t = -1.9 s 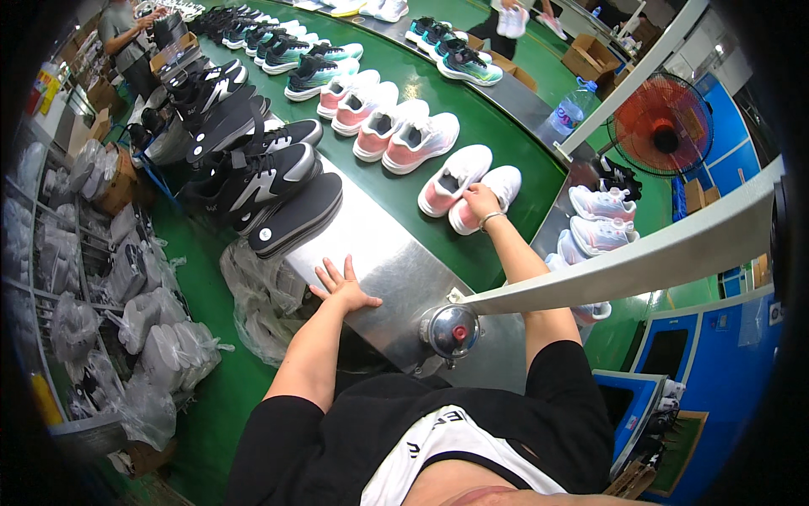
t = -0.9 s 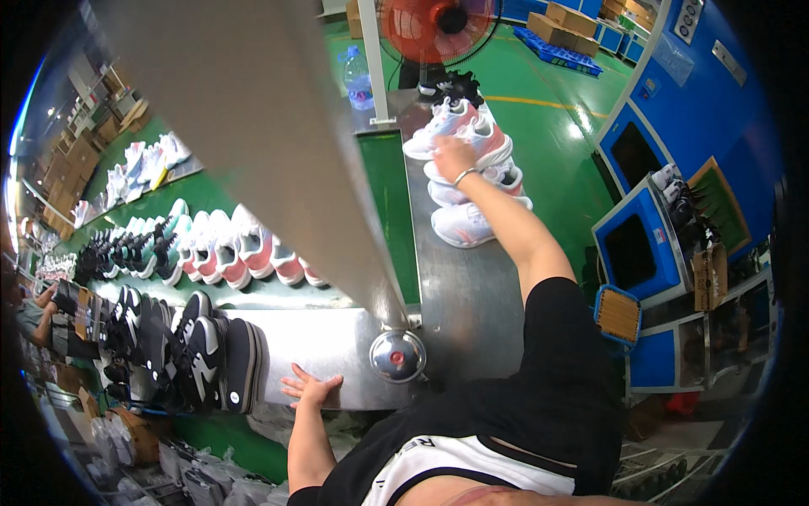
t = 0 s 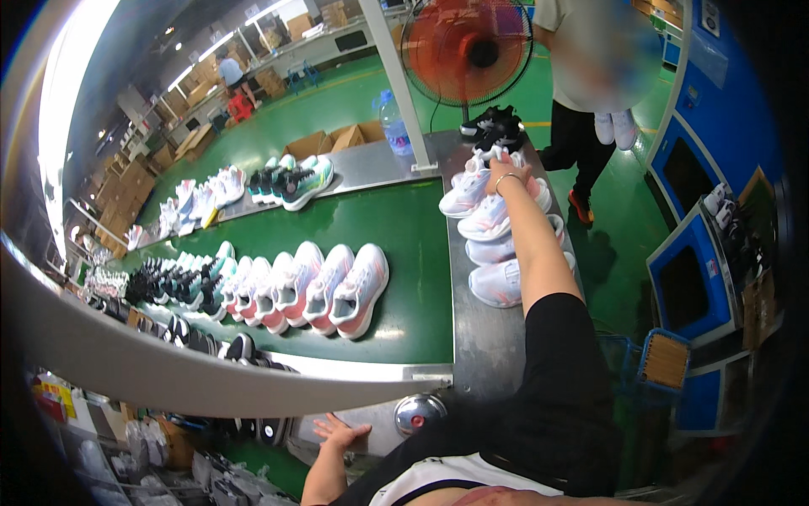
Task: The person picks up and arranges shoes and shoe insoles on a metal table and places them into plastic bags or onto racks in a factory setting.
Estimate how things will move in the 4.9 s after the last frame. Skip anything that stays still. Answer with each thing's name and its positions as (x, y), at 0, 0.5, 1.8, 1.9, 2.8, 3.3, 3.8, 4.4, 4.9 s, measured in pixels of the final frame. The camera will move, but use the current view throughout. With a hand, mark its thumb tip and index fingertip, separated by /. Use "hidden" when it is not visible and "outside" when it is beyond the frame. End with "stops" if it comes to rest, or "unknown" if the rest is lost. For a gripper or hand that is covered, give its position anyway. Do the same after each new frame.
white and pink sneaker pair: (490, 196) (438, 231) (399, 291) (395, 295) (384, 295) stops
right hand: (494, 189)/(496, 169) (418, 224)/(429, 221) (405, 314)/(416, 297) (390, 309)/(404, 295) (487, 407)/(489, 401) (433, 492)/(441, 487) (446, 484)/(451, 486) (375, 498)/(382, 501) (321, 488)/(329, 488)

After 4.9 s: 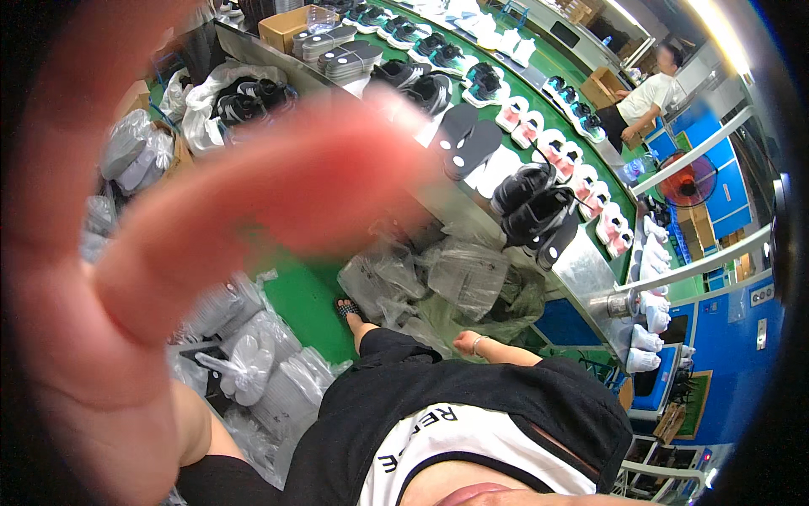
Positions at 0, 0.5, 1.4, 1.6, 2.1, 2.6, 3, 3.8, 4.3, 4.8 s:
green and black sneaker pair: (485, 83) (485, 83) (485, 83) (485, 83) (485, 83) (474, 83) (468, 83) (463, 87) (461, 80) (480, 89)
black and grey sneaker: (430, 94) (430, 94) (418, 95) (413, 89) (430, 87) stops
right hand: (447, 342)/(450, 345) (395, 250)/(395, 254) (394, 108)/(405, 113) (378, 100)/(390, 104) (426, 86)/(422, 92) (457, 70)/(459, 72) (457, 86)/(463, 83) (469, 94)/(471, 93) (467, 90)/(471, 91) (506, 127)/(517, 124)

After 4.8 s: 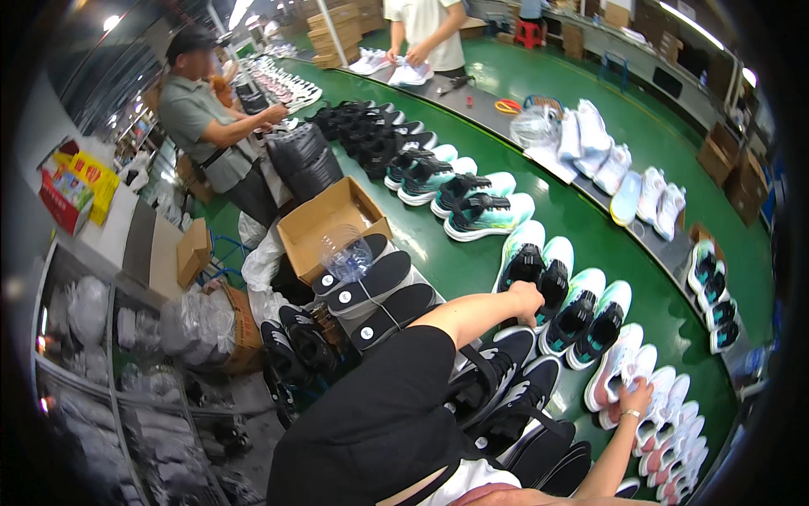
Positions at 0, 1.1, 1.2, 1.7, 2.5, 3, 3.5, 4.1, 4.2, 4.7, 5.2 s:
white and pink sneaker pair: (659, 409) (680, 400) (679, 400) (683, 410) (674, 406) stops
green and black sneaker pair: (533, 268) (559, 272) (557, 272) (553, 272) (541, 274) stops
black and grey sneaker: (490, 376) (490, 376) (490, 376) (490, 376) (490, 376) (480, 371) (478, 385) (481, 372) (488, 372) (482, 368) (486, 357)
black and grey sneaker: (521, 405) (521, 405) (521, 405) (521, 405) (521, 405) (510, 403) (505, 416) (511, 403) (513, 407) (499, 410) (489, 396)
left hand: (526, 325)/(529, 306) (537, 312)/(541, 283) (536, 310)/(539, 282) (531, 309)/(536, 281) (462, 356)/(467, 324) (451, 400)/(451, 363) (443, 398)/(451, 385) (433, 441)/(437, 419) (443, 441)/(457, 408) (468, 418)/(449, 390) (457, 398)/(442, 377)
right hand: (621, 387)/(637, 377) (647, 428)/(661, 421) (647, 428)/(660, 423) (656, 438)/(667, 434) (460, 499)/(482, 484) (467, 450)/(485, 445) (445, 460)/(471, 447) (443, 455)/(455, 447) (441, 447)/(449, 444) outside outside

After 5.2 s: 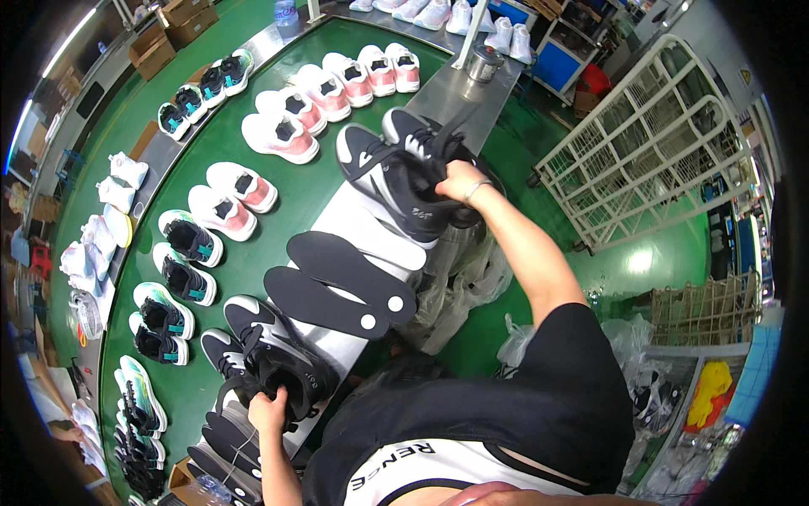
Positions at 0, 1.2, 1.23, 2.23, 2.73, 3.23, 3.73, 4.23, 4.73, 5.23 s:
white and pink sneaker pair: (389, 70) (389, 70) (389, 70) (389, 70) (389, 70) (389, 70) (389, 70) (389, 70) (389, 70) (365, 83)
black and grey sneaker: (238, 369) (242, 365) (241, 366) (259, 363) stops
black and grey sneaker pair: (407, 171) (465, 111) stops
left hand: (283, 388)/(270, 403) (276, 390)/(266, 395) (275, 389)/(264, 394) (468, 279)/(448, 257) (460, 197)/(430, 188) (418, 211)/(405, 219) (387, 217)/(363, 224) (388, 213)/(366, 220) (400, 209)/(379, 215) (404, 209)/(382, 212)
right hand: (443, 187)/(450, 179) (494, 170)/(495, 156) (493, 190)/(494, 176) (553, 335)/(549, 333) (572, 257)/(565, 260) (570, 204)/(565, 207) (493, 64)/(493, 56) (489, 68)/(489, 73) (419, 60)/(407, 54) (365, 98)/(356, 89)

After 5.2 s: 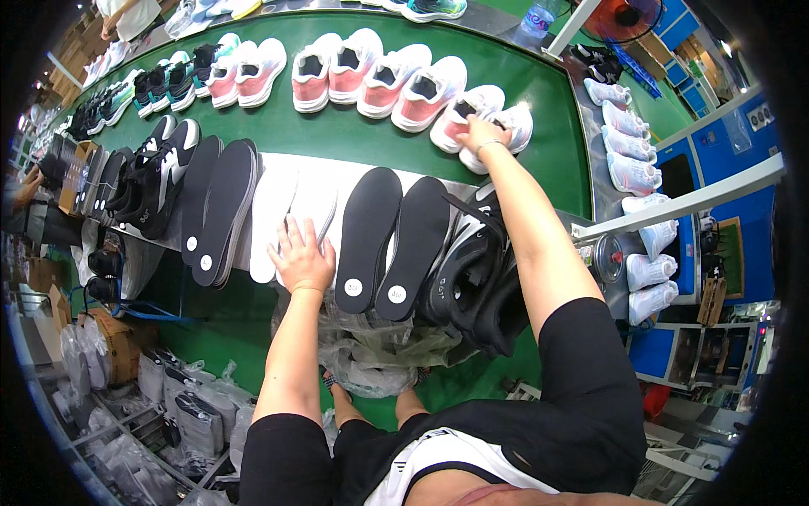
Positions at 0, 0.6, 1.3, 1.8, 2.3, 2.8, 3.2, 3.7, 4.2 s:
left hand: (324, 243)/(306, 218) (333, 233)/(315, 209) (288, 409)/(283, 402) (286, 457)/(291, 454) (237, 470)/(243, 467) (224, 501)/(227, 502) outside outside outside
right hand: (457, 137)/(468, 123) (584, 278)/(601, 259) (523, 254)/(538, 240) (385, 378)/(387, 364) (264, 331)/(266, 324) (144, 373)/(147, 368) outside stops

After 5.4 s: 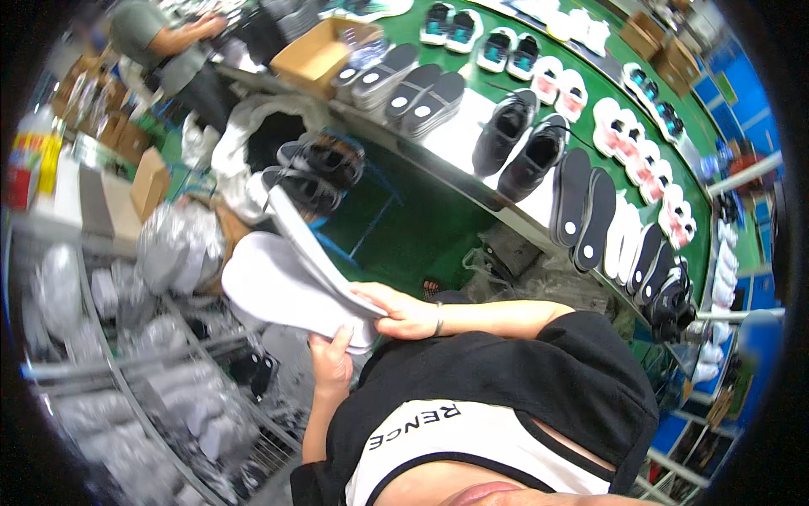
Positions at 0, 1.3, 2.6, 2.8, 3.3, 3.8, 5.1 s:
stack of white insoles: (307, 276) (580, 151) (654, 209) (650, 227) (653, 227) (674, 225) (674, 225)
left hand: (350, 328)/(330, 303) (549, 223)/(557, 184) (576, 176)/(580, 176) (572, 170)/(575, 170) (583, 168)/(589, 172) (650, 223)/(648, 216) (654, 257)/(653, 251)
right hand: (384, 326)/(349, 287) (581, 226)/(583, 216) (634, 266)/(630, 265) (631, 273)/(627, 275) (628, 280)/(629, 289) (652, 319)/(667, 337) (632, 349)/(616, 356)

